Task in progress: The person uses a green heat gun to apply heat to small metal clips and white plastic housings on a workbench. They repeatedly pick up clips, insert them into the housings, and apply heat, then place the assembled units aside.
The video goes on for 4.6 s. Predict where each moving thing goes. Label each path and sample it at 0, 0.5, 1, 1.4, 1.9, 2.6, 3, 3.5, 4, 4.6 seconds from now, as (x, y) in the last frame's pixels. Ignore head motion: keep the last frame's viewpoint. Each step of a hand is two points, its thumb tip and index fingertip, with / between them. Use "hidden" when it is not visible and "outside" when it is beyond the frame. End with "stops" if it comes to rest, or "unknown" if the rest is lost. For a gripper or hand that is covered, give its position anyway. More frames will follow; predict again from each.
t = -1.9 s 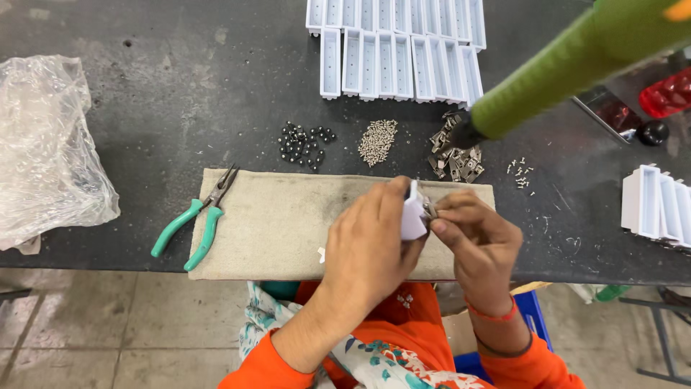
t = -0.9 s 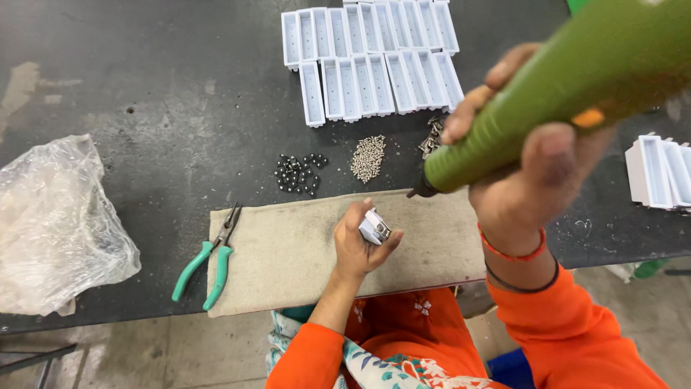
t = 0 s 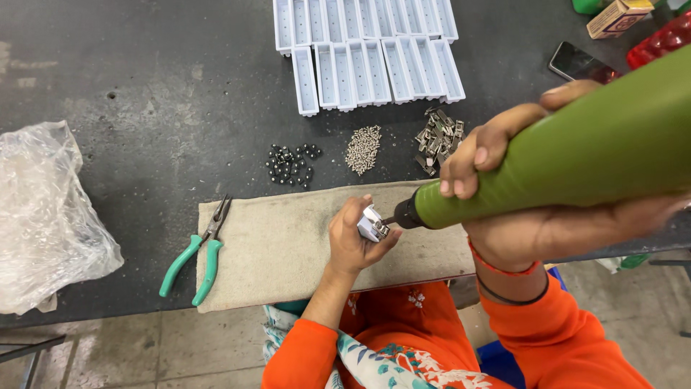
green electric screwdriver: (572, 153) (563, 151) (541, 111) (609, 80) (609, 80) (609, 80) (609, 80) (609, 80) (433, 18) (580, 126)
white plastic housing: (371, 225) (376, 226) (372, 222) (368, 225) (360, 225) (336, 228) (336, 227) (329, 224) (340, 218) (361, 221)
metal clip: (378, 224) (383, 225) (382, 223) (377, 229) (401, 226) (418, 231) (445, 218) (446, 219) hidden hidden
left hand: (401, 230)/(367, 200) (405, 230)/(374, 198) (402, 229)/(368, 200) (396, 231)/(364, 201) (383, 229)/(363, 197) (359, 229)/(331, 202) (361, 229)/(333, 202) (356, 225)/(327, 200) (366, 216)/(342, 196) (385, 222)/(360, 199)
right hand: outside/(546, 130) (667, 176)/(519, 135) (592, 143)/(460, 121) (518, 180)/(466, 155) (403, 207)/(394, 198) (409, 225)/(403, 212) (432, 210)/(430, 192) (433, 211)/(437, 193) (417, 173)/(459, 52) (458, 183)/(461, 145)

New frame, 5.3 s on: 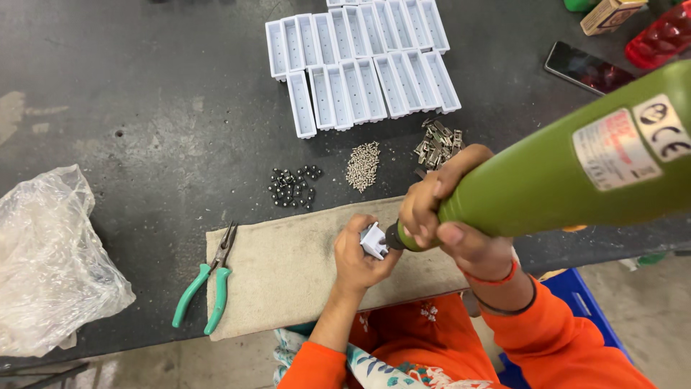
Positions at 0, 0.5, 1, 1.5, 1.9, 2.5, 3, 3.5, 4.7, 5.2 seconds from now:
green electric screwdriver: (551, 178) (543, 112) (576, 163) (500, 87) stops
white plastic housing: (374, 241) (373, 241) (417, 364) (366, 239) (360, 243) (364, 239) (365, 242) (366, 244) (362, 245) (360, 242)
metal clip: hidden hidden hidden hidden (420, 177) (375, 236) (372, 241) (376, 244) (368, 245) (365, 242)
left hand: (399, 242)/(373, 220) (399, 234)/(371, 215) (484, 340)/(407, 313) (390, 234)/(363, 217) (385, 239)/(356, 218) (381, 245)/(362, 215) (384, 245)/(363, 217) (389, 242)/(369, 214) (388, 241)/(364, 218) (385, 239)/(362, 217)
right hand: (451, 230)/(448, 187) (473, 215)/(436, 160) (631, 225)/(561, 168) (505, 162)/(495, 161) (418, 186)/(421, 178) (381, 258)/(386, 238) (379, 256)/(382, 237) (377, 256)/(382, 240) (364, 178)/(368, 177) (365, 181)/(364, 177)

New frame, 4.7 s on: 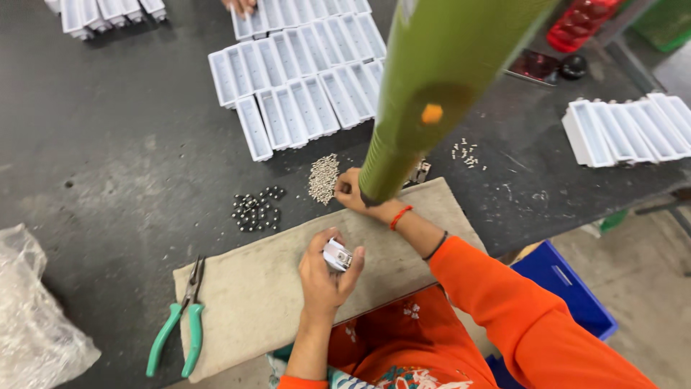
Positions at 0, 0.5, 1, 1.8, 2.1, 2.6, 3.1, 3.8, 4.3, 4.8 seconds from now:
green electric screwdriver: (432, 86) (432, 86) (432, 86) (432, 86) (432, 86) (432, 86) (432, 86) (428, 48) (482, 100) (498, 164)
white plastic housing: (336, 256) (333, 254) (332, 254) (346, 250) (348, 248) (349, 246) (348, 245) (349, 243) (354, 243) (358, 243)
metal clip: (341, 255) (338, 253) (338, 254) (352, 248) (352, 241) (355, 242) (353, 243) (353, 241) (359, 241) (363, 242)
left hand: (361, 248)/(334, 230) (357, 246)/(331, 229) (358, 247)/(330, 229) (369, 245)/(341, 224) (374, 249)/(345, 223) (374, 244)/(343, 222) (373, 239)/(343, 220) (373, 237)/(343, 219) (377, 237)/(346, 219) (382, 240)/(350, 217)
right hand: (331, 190)/(335, 189) (333, 193)/(332, 189) (338, 194)/(339, 187) (366, 249)/(362, 242) (364, 254)/(357, 248) (360, 243)/(363, 235) (401, 115)/(447, 42) (448, 74)/(391, 4) (398, 160)/(406, 120) (441, 195)/(442, 156)

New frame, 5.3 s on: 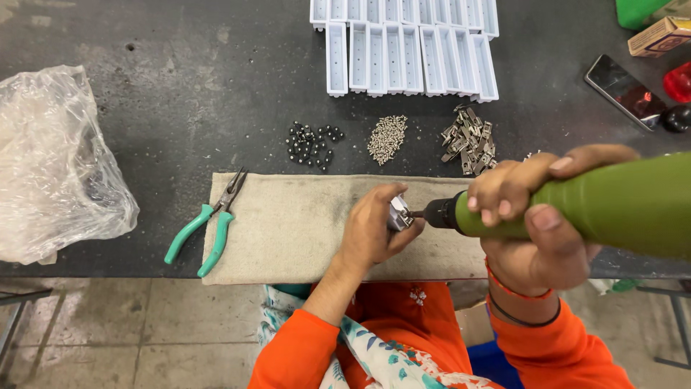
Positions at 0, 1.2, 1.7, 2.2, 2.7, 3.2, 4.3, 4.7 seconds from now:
green electric screwdriver: (588, 205) (580, 218) (663, 95) (663, 95) (663, 95) outside (630, 185) (607, 195)
white plastic housing: (398, 214) (402, 223) (412, 224) (425, 237) (382, 203) (352, 218) (381, 217) (388, 218)
metal clip: (405, 215) (407, 224) (417, 211) (428, 218) (389, 201) (355, 222) (388, 219) (394, 219)
left hand: (422, 220)/(401, 185) (422, 234)/(405, 198) (431, 235)/(392, 162) (438, 252)/(404, 164) (407, 208)/(391, 172) (376, 221)/(359, 196) (406, 225)/(387, 195) (410, 224)/(393, 193)
right hand: (547, 206)/(564, 170) (508, 219)/(538, 180) (591, 200)/(632, 184) (443, 235)/(442, 220) (423, 196)/(432, 173) (449, 86)/outside outside/(594, 156) outside/(595, 163)

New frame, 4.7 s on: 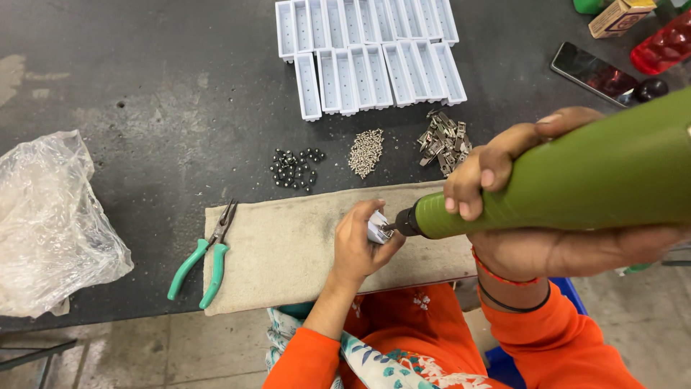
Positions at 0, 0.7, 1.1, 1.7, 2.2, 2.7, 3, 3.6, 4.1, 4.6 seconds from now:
green electric screwdriver: (572, 178) (575, 189) (577, 188) (568, 136) (589, 79) stops
white plastic housing: (378, 228) (390, 227) (394, 226) (389, 223) (394, 228) (401, 235) (375, 231) (372, 220) (380, 211) (370, 228)
metal clip: (384, 228) (395, 228) (400, 227) (393, 221) (400, 231) (426, 225) (430, 220) (449, 213) (445, 205) (450, 214)
left hand: (401, 231)/(379, 203) (415, 229)/(390, 200) (422, 228)/(395, 199) (415, 223)/(387, 195) (417, 233)/(397, 199) (430, 251)/(421, 198) (403, 236)/(374, 197) (396, 223)/(375, 203) (404, 211)/(376, 189) (397, 229)/(370, 207)
right hand: outside/(546, 151) outside/(591, 147) outside/(597, 128) outside/(545, 81) (416, 226)/(422, 214) (437, 220)/(426, 221) (434, 217)/(431, 211) (470, 217)/(459, 205) (453, 194)/(453, 195) (494, 175)/(488, 163)

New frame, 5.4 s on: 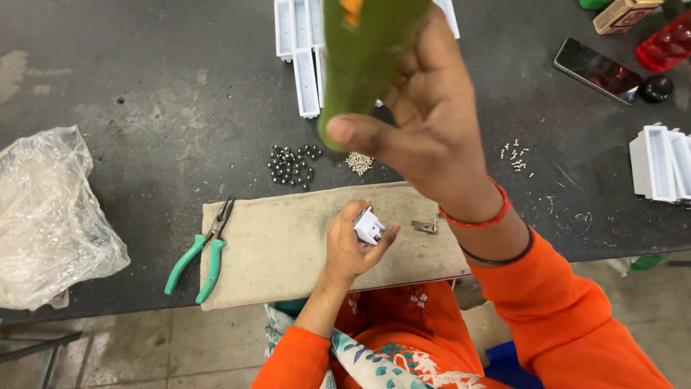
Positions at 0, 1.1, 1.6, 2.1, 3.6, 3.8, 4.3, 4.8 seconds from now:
green electric screwdriver: (365, 54) (548, 172) (532, 152) (422, 60) stops
white plastic housing: (368, 227) (379, 226) (381, 225) (375, 226) (357, 227) (350, 228) (355, 228) (358, 231)
left hand: (398, 227)/(367, 204) (404, 229)/(377, 202) (405, 229)/(378, 201) (404, 224)/(374, 200) (381, 229)/(353, 204) (377, 230)/(350, 205) (380, 229)/(353, 205) (384, 232)/(357, 207)
right hand: (335, 129)/(376, 14) (477, 200)/(486, 160) (467, 206)/(461, 162) (475, 196)/(462, 170) outside outside (480, 166)/(478, 155) (434, 179)/(443, 173)

